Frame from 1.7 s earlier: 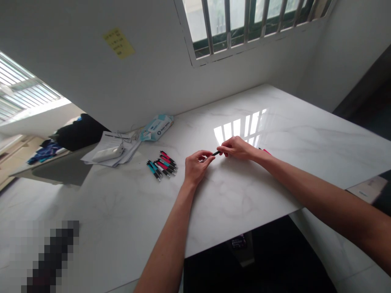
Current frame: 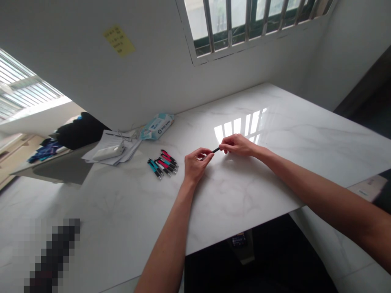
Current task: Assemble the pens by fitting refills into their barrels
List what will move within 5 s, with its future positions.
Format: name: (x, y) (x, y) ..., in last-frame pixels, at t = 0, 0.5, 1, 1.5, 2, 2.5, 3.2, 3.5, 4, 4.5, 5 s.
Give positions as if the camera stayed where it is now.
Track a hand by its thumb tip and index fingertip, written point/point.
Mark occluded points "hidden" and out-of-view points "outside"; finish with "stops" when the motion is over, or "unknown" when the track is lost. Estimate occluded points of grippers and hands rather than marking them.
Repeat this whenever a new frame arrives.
white pen with black grip: (211, 153) (212, 153) (212, 154) (212, 154) (212, 154) (211, 154) (211, 154) (211, 154) (212, 155) (210, 155) (206, 159)
left hand: (213, 153)/(212, 154) (215, 154)/(213, 154) (215, 154)/(214, 154) (216, 154)/(213, 155) (217, 155)/(214, 154) (214, 155)/(214, 154) (214, 155)/(212, 154) (215, 156)/(213, 155) (215, 157)/(214, 155) (206, 146)/(206, 145) (192, 145)/(199, 143)

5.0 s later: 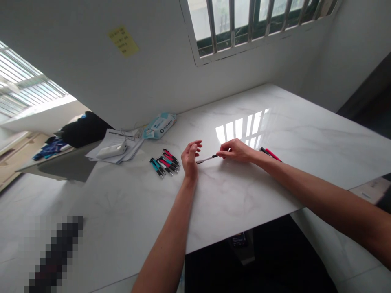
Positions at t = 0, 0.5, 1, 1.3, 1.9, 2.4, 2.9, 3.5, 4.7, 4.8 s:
white pen with black grip: (208, 159) (208, 161) (209, 154) (208, 153) (206, 153) (183, 153) (184, 156) stops
bunch of teal and pink pens: (166, 164) (166, 164) (163, 159) (163, 161) (174, 158) (172, 159) (171, 157) (169, 163) stops
black pen grip section: (263, 151) (263, 151) (263, 151) (263, 151) (263, 151) (263, 151) (263, 151) (263, 151) (230, 155) (230, 156)
left hand: (194, 145)/(201, 143) (188, 144)/(195, 145) (170, 152)/(166, 148) (174, 157)/(166, 153) (183, 156)/(179, 149) (176, 151)/(176, 146) (179, 150)/(178, 145) (199, 150)/(202, 144) (229, 162)/(227, 157) (227, 161)/(227, 157)
right hand: (217, 154)/(223, 158) (221, 156)/(220, 156) (220, 154)/(217, 155) (220, 155)/(216, 155) (213, 157)/(208, 155) (184, 161)/(186, 158) (219, 167)/(210, 160) (266, 153)/(254, 143) (225, 160)/(225, 154) (233, 156)/(231, 150)

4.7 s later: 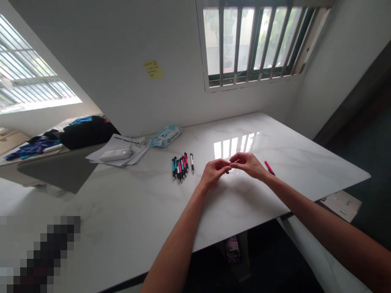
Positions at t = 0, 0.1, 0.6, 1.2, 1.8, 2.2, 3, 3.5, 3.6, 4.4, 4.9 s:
pink-red pen barrel: (269, 168) (269, 168) (269, 168) (269, 168) (269, 168) (269, 168) (269, 168) (269, 168) (269, 167) (267, 166) (261, 160)
black pen grip section: (232, 165) (231, 166) (226, 165) (226, 166) (229, 167) (229, 167) (229, 165) (220, 159) (220, 159) (222, 159) (225, 161)
left hand: (233, 169)/(231, 166) (231, 169)/(231, 166) (227, 168)/(228, 166) (226, 168)/(227, 166) (228, 170)/(228, 167) (229, 169)/(229, 167) (231, 167)/(229, 165) (225, 160)/(224, 159) (226, 161)/(224, 159) (227, 163)/(226, 161) (228, 166)/(229, 165)
right hand: (231, 167)/(230, 163) (237, 164)/(234, 160) (252, 163)/(251, 163) (229, 166)/(230, 164) (231, 165)/(232, 171) (231, 166)/(232, 168) (232, 164)/(234, 172) (240, 163)/(239, 167) (249, 161)/(248, 163) (274, 174)/(262, 158) (262, 169)/(255, 154)

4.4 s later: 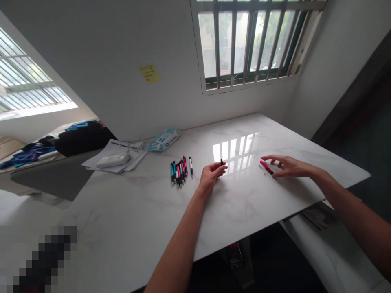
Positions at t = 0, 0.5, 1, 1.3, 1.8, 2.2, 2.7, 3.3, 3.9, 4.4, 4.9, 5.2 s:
pink-red pen barrel: (267, 168) (261, 162) (221, 175) (222, 173) (223, 172) (224, 174) (224, 174) stops
black pen grip section: (221, 162) (223, 164) (220, 165) (219, 164) (220, 164) (224, 165) (226, 167) stops
thin pen refill: (265, 171) (265, 171) (265, 171) hidden hidden hidden hidden hidden hidden hidden (275, 167) (269, 162)
left hand: (227, 166)/(226, 163) (228, 169)/(228, 167) (225, 169)/(226, 167) (226, 168)/(226, 166) (226, 167)/(225, 166) (229, 169)/(230, 167) (231, 171)/(232, 169) stops
right hand: (274, 175)/(262, 159) (262, 171)/(254, 155) (225, 183)/(218, 163) (236, 176)/(232, 162) (262, 173)/(264, 173) (249, 162)/(243, 159) (233, 168)/(235, 167) (231, 169)/(233, 168) (231, 168)/(232, 167) (244, 171)/(244, 166) (282, 172)/(283, 173) (278, 167)/(276, 166)

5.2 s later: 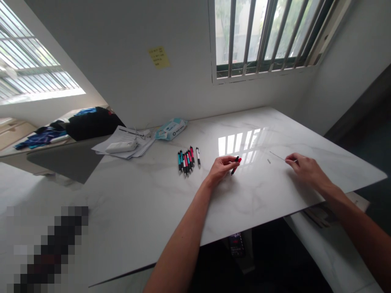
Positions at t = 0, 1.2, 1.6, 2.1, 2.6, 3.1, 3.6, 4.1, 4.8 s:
pink-red pen barrel: (236, 166) (235, 166) (231, 163) (232, 163) (232, 164) (233, 164) (232, 165) (222, 154) (221, 156)
black pen grip section: (236, 159) (236, 158) (230, 155) (232, 155) (232, 155) (233, 155) (234, 156) (251, 134) (241, 145)
thin pen refill: (278, 156) (242, 151) (236, 147) (238, 148) (239, 148) (239, 148) (239, 150) (229, 144) (230, 150)
small metal spring: (269, 161) hidden (268, 162) (246, 138) (242, 141) (241, 144) hidden hidden hidden
left hand: (241, 163)/(241, 162) (241, 163)/(241, 162) (236, 158)/(235, 156) (237, 159)/(236, 158) (238, 159)/(236, 159) (238, 159)/(237, 159) (240, 159)/(238, 160) (228, 154)/(225, 152) (226, 156)/(223, 155)
right hand: (287, 161)/(285, 161) (251, 158)/(250, 156) (267, 161)/(267, 162) (246, 140)/(245, 138) (245, 140)/(244, 136) (243, 143)/(242, 138) (235, 158)/(234, 157) (252, 134)/(250, 134) (244, 143)/(242, 142)

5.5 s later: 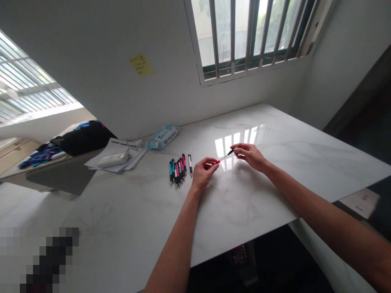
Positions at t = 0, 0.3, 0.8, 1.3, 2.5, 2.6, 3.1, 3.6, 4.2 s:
black pen grip section: (231, 152) (231, 152) (225, 159) (225, 162) (226, 160) (227, 160) (226, 163) stops
right hand: (234, 150)/(231, 149) (234, 150)/(231, 149) (230, 160)/(227, 157) (229, 160)/(230, 163) (230, 160)/(231, 160) (230, 159)/(231, 161) (229, 162)/(229, 160) (228, 162)/(227, 161) (225, 163)/(225, 162)

